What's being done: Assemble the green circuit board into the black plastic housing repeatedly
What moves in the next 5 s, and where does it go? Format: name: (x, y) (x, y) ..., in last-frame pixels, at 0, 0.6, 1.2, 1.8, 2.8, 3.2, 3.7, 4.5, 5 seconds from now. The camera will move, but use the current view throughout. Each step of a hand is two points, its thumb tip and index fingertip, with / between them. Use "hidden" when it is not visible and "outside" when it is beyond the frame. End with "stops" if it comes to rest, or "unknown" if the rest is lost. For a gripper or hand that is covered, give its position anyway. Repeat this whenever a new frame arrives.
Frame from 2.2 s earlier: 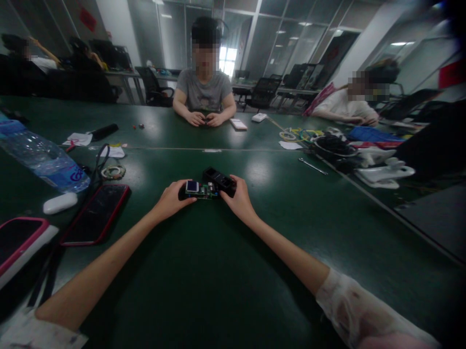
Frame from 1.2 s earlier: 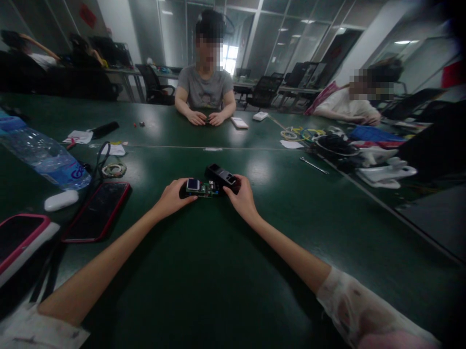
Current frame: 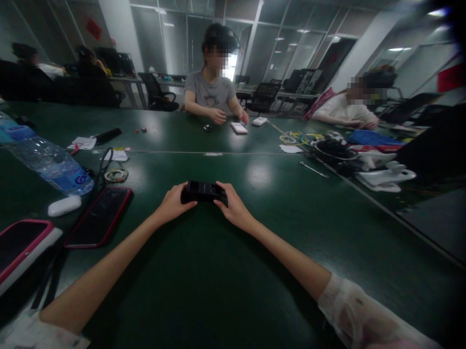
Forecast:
black plastic housing: (205, 192) (206, 192) (211, 189) (226, 178) (221, 185) (221, 186) (221, 179) (208, 189) (206, 194)
right hand: (217, 201)/(216, 183) (215, 204)/(216, 184) (217, 200)/(220, 184) (229, 190)/(238, 179) (224, 196)/(233, 181) (225, 196)/(232, 184) (228, 190)/(235, 176) (218, 199)/(220, 182) (216, 203)/(216, 187)

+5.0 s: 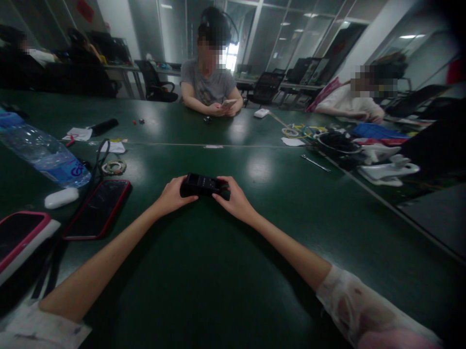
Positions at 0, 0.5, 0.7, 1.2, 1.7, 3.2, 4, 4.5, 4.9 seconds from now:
black plastic housing: (205, 185) (205, 187) (205, 186) (207, 184) (210, 180) (225, 176) stops
left hand: (196, 197)/(192, 177) (196, 197)/(191, 176) (195, 197)/(192, 175) (195, 195)/(191, 177) (195, 195)/(191, 179) (195, 196)/(193, 178) (229, 205)/(229, 196) (289, 267)/(279, 254) (222, 155)/(223, 146)
right hand: (216, 195)/(216, 179) (214, 199)/(216, 180) (215, 197)/(216, 181) (216, 195)/(218, 179) (217, 191)/(223, 176) (229, 186)/(237, 172) (250, 151)/(249, 147) (245, 139)/(249, 132) (226, 164)/(227, 156)

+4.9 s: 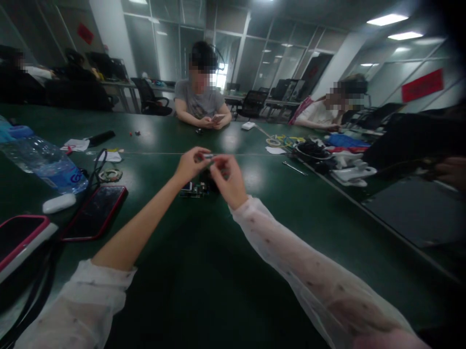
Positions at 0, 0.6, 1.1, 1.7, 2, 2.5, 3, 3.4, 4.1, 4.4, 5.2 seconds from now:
black plastic housing: (210, 180) (210, 180) (210, 180) (214, 177) (210, 172) (198, 178) (199, 181) (196, 181) (195, 187) (196, 186) (199, 177)
left hand: (210, 161)/(210, 153) (190, 135)/(188, 131) (184, 195)/(180, 175) (187, 197)/(185, 184) stops
right hand: (211, 167)/(212, 160) (166, 215)/(164, 213) (216, 187)/(225, 173) (218, 185)/(223, 176) (217, 184)/(222, 172) (208, 191)/(210, 174) (207, 192)/(206, 176) (207, 193)/(205, 176) (205, 199)/(206, 178) (204, 199)/(205, 179) (207, 191)/(212, 176)

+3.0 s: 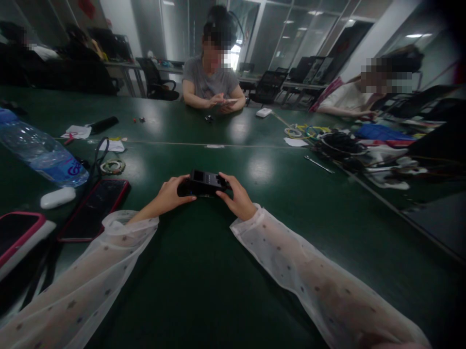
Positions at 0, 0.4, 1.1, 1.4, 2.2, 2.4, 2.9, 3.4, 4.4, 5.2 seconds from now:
black plastic housing: (210, 181) (206, 181) (205, 187) (205, 186) (210, 177) (223, 169) (224, 176) (222, 177) (214, 175) (208, 182)
right hand: (218, 191)/(218, 173) (217, 193)/(216, 173) (214, 198)/(217, 174) (214, 198)/(215, 176) (218, 191)/(224, 173) (226, 183)/(237, 169) (227, 186)/(234, 174) (225, 188)/(231, 174) (223, 188)/(230, 168) (218, 193)/(217, 173)

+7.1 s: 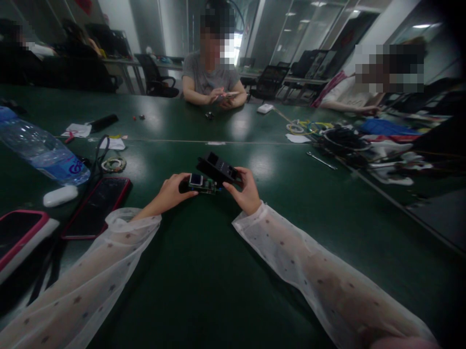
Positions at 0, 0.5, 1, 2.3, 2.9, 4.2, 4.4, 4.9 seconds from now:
black plastic housing: (220, 170) (229, 171) (224, 174) (224, 175) (213, 174) (207, 182) (208, 182) (211, 181)
right hand: (224, 184)/(233, 170) (229, 181)/(240, 171) (227, 185)/(234, 173) (227, 184)/(233, 172) (222, 187)/(228, 166) (216, 193)/(218, 172) (216, 192)/(220, 172) (216, 193)/(220, 176)

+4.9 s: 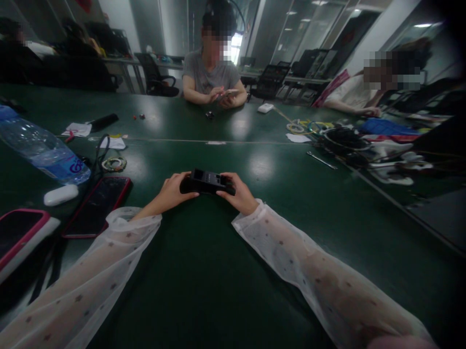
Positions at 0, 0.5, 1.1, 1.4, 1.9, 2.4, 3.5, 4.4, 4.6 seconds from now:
black plastic housing: (211, 180) (218, 171) (225, 174) (224, 175) (224, 175) (225, 167) (209, 178) (208, 182) (208, 182)
right hand: (216, 192)/(220, 175) (222, 185)/(230, 171) (227, 184)/(235, 172) (226, 185)/(234, 170) (227, 185)/(234, 169) (230, 179)/(237, 165) (219, 189)/(220, 171) (216, 192)/(222, 171) (215, 196)/(221, 172)

